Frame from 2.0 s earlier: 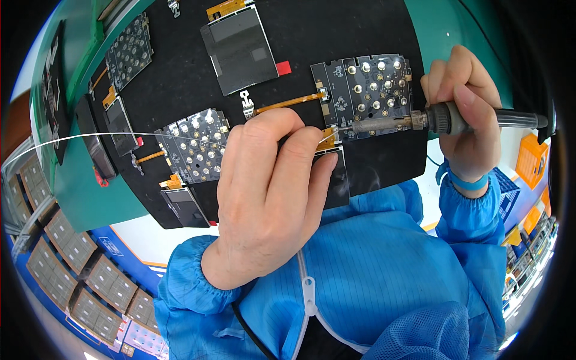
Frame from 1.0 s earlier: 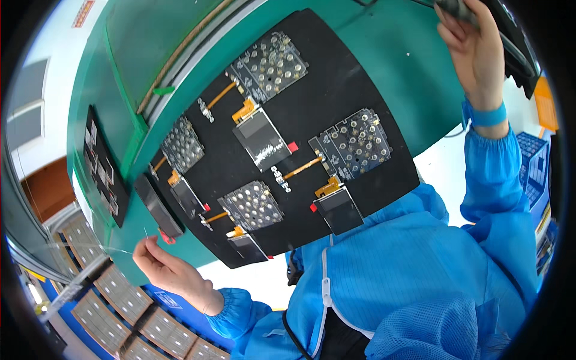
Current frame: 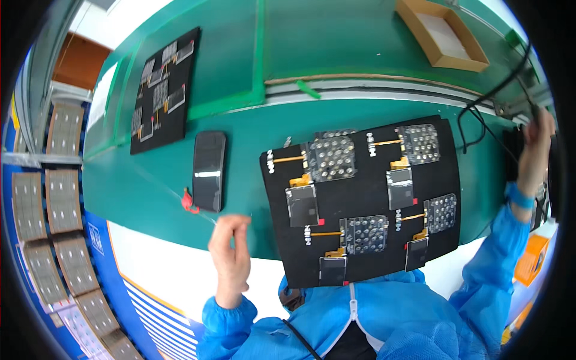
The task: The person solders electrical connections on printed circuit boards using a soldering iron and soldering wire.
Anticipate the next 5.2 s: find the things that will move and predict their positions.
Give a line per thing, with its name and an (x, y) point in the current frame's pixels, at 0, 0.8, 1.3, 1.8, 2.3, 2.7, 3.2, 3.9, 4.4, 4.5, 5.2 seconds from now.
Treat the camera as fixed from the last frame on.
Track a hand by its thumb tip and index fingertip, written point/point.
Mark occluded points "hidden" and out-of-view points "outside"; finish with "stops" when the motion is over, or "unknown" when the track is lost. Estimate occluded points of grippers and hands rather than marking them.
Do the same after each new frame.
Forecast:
soldering iron: (536, 115) (378, 150) (373, 153) (372, 152) (373, 155) (377, 151) (374, 153) (373, 154) (371, 151) (374, 152) (379, 151)
thin solder wire: (180, 197) (227, 124) (238, 125) (232, 130) (227, 128) (228, 126) (227, 126) (226, 127) (229, 126) (231, 125) (234, 126)
left hand: (242, 224)/(245, 223) (280, 171)/(279, 163) (287, 174)/(289, 165) (298, 167)/(296, 158) (299, 165)/(296, 164) (298, 164)/(293, 166) (299, 162)/(293, 166) (292, 163)/(288, 167) (311, 164)/(303, 171) (302, 160)/(295, 165) (305, 154)/(300, 163)
right hand: (541, 124)/(536, 109) (381, 129)/(378, 141) (377, 135)/(377, 145) (376, 134)/(378, 143) (379, 137)/(380, 145) (382, 132)/(383, 140) (380, 133)/(379, 141) (378, 135)/(379, 140) (377, 133)/(378, 139) (377, 134)/(379, 139) (383, 130)/(383, 136)

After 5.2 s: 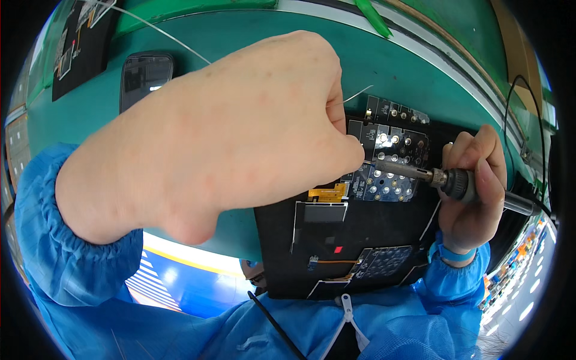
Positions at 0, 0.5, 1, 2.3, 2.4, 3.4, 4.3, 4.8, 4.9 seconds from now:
soldering iron: (459, 184) (504, 205) (538, 204) (462, 268) (461, 268) (455, 269) (457, 268) (467, 264) (475, 268)
thin solder wire: (184, 46) (174, 26) (67, 48) (402, 315) (402, 314) (398, 297) (399, 287) (412, 286) (429, 299)
left hand: (355, 152)/(332, 158) (307, 113)/(289, 113) (139, 180)/(157, 201) (400, 264)/(407, 269) (401, 264)/(407, 269) (405, 257)/(412, 265) (401, 259)/(417, 258) (404, 260)/(423, 258) (406, 269)/(426, 265)
right hand: (486, 168)/(469, 161) (536, 195)/(517, 193) (550, 197)/(544, 189) (468, 268)/(465, 261) (468, 268)/(465, 261) (465, 271)/(459, 261) (468, 269)/(462, 260) (478, 265)/(471, 257) (487, 270)/(478, 259)

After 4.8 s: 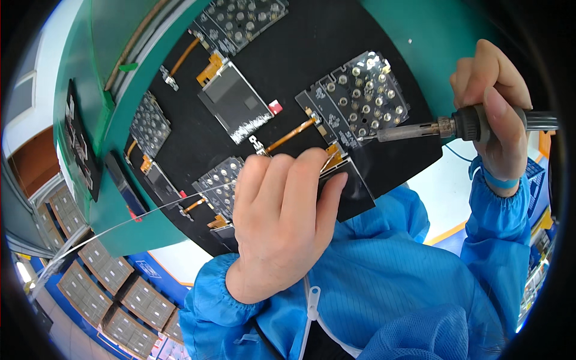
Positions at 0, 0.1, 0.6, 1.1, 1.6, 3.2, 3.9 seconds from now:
soldering iron: (468, 123) (489, 116) hidden hidden hidden hidden hidden
thin solder wire: (176, 202) (147, 206) (40, 249) (77, 252) (106, 237) (88, 192) (88, 192)
black foam tray of circuit boards: (268, 117) (268, 117) (268, 117) (268, 117) (268, 117) (258, 110) (275, 83)
left hand: (325, 181)/(322, 162) (323, 192)/(320, 171) (230, 268)/(194, 254) (160, 254)/(142, 243) (177, 234)/(167, 230) (193, 211)/(187, 193) (189, 196)/(179, 179)
right hand: (489, 105)/(473, 104) (514, 99)/(487, 97) unknown

